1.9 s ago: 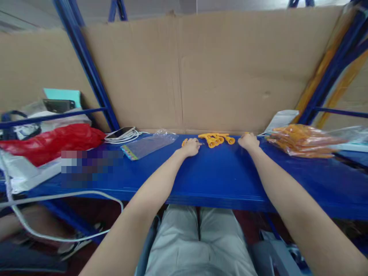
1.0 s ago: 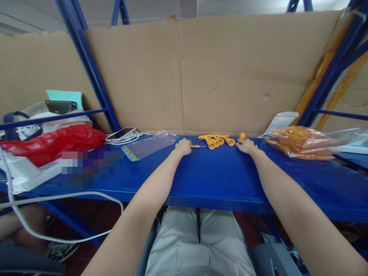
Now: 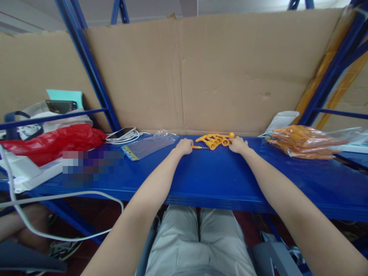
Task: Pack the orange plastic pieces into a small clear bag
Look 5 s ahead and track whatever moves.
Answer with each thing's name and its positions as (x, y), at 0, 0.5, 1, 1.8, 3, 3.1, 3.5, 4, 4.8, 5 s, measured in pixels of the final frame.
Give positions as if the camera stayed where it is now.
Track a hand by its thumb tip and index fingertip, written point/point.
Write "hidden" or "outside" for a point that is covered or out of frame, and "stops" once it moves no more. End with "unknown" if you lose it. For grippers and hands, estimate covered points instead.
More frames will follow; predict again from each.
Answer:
orange plastic barrel: (232, 137) (232, 137) (228, 137) (223, 134) (211, 142) stops
pile of orange plastic pieces: (214, 141) (214, 141) (211, 140) (210, 140) (205, 139) stops
left hand: (190, 147)/(192, 147) (195, 150)/(197, 150) (189, 146)/(191, 145) (191, 144)/(193, 143) (196, 144)/(198, 141) stops
right hand: (229, 143)/(227, 140) (228, 143)/(226, 141) (225, 143)/(224, 141) (227, 137)/(222, 131) (212, 143)/(205, 139) (212, 143)/(206, 138) (212, 143)/(204, 137) (208, 142)/(211, 139) stops

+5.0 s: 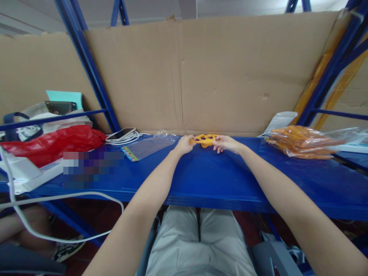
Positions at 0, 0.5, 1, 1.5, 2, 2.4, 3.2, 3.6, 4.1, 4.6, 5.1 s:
orange T-handle plunger with spring: (198, 142) (198, 142) (199, 141) (198, 141) (198, 142) (198, 141) (198, 142) (199, 141) (198, 142) (199, 141) (219, 126)
orange plastic barrel: (210, 142) (211, 142) (211, 141) (210, 141) (211, 142) (210, 142) (211, 143) (211, 141) (210, 143) (211, 143) (230, 131)
right hand: (210, 142)/(212, 142) (210, 142)/(213, 141) (212, 133)/(212, 146) (211, 143)/(210, 141) (212, 135)/(211, 145) (210, 138)/(210, 146) (209, 138)/(210, 147) (211, 135)/(212, 147) (208, 140)/(209, 146) (208, 137)/(210, 145) (232, 127)/(231, 131)

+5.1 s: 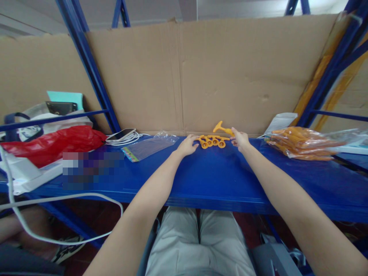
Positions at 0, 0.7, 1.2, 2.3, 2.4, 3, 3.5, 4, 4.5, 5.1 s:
orange T-handle plunger with spring: (220, 127) hidden hidden hidden hidden hidden hidden (218, 135) (206, 146) (209, 147)
orange plastic barrel: (230, 132) hidden hidden hidden hidden hidden hidden (227, 140) (216, 147) hidden
pile of orange plastic pieces: (210, 141) (211, 140) (210, 142) (222, 142) (222, 142) (230, 142) (232, 142) (236, 142) stops
small clear bag with printed header: (149, 147) (149, 147) (149, 147) (153, 145) (159, 145) (173, 142) (173, 142) (175, 143) (180, 143) (187, 141)
left hand: (198, 145)/(201, 137) (202, 147)/(204, 141) (204, 149)/(205, 141) (181, 145)/(179, 144) (184, 146)/(183, 146) (194, 146)/(192, 150) (196, 147)/(189, 143) (189, 148)/(190, 148) (195, 146)/(196, 148) (205, 147)/(205, 150)
right hand: (232, 128)/(231, 132) (223, 143)/(227, 142) (221, 140)/(224, 141) (208, 147)/(204, 144) (206, 147)/(205, 145) (221, 143)/(220, 141) (222, 147)/(221, 144) (222, 140)/(223, 139) (211, 147)/(211, 146) (208, 148)/(208, 149)

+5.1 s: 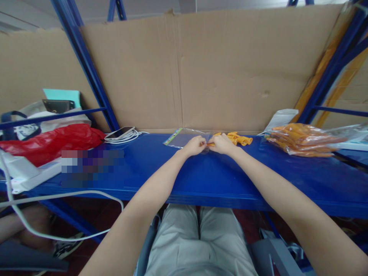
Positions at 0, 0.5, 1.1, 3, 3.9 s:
orange T-handle plunger with spring: (209, 144) (203, 147) (206, 148) hidden (188, 145)
small clear bag with printed header: (186, 139) (189, 143) (190, 143) (193, 144) (197, 141)
left hand: (204, 144)/(205, 147) (188, 144)/(182, 141) (189, 144)/(183, 141) (190, 145)/(185, 141) (182, 138)/(180, 138)
right hand: (208, 145)/(207, 146) (205, 147)/(204, 144) (208, 154)/(211, 147) unknown

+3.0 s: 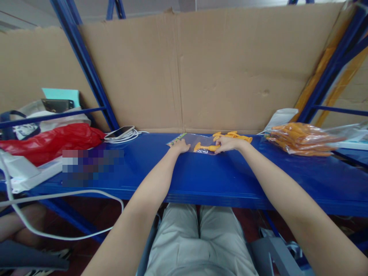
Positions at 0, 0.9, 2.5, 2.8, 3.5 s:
orange plastic barrel: hidden (200, 145) (196, 144) (195, 145) (192, 146)
left hand: (190, 144)/(184, 141) (182, 138)/(180, 138) (172, 137)/(173, 137) unknown

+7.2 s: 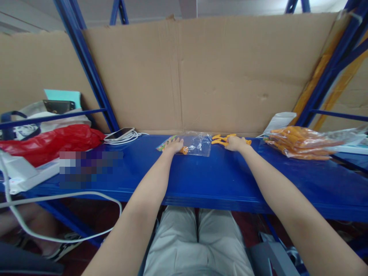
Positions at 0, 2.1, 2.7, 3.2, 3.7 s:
orange plastic barrel: (183, 150) (196, 155) stops
small clear bag with printed header: (187, 145) (200, 149) stops
orange plastic T-handle piece: (222, 142) (201, 145) stops
left hand: (182, 139)/(178, 137) (190, 138)/(198, 145) (191, 137)/(200, 145) unknown
right hand: (225, 145)/(225, 143) (203, 148)/(202, 148) (207, 146)/(205, 145) (205, 148)/(204, 146) (203, 148)/(202, 140)

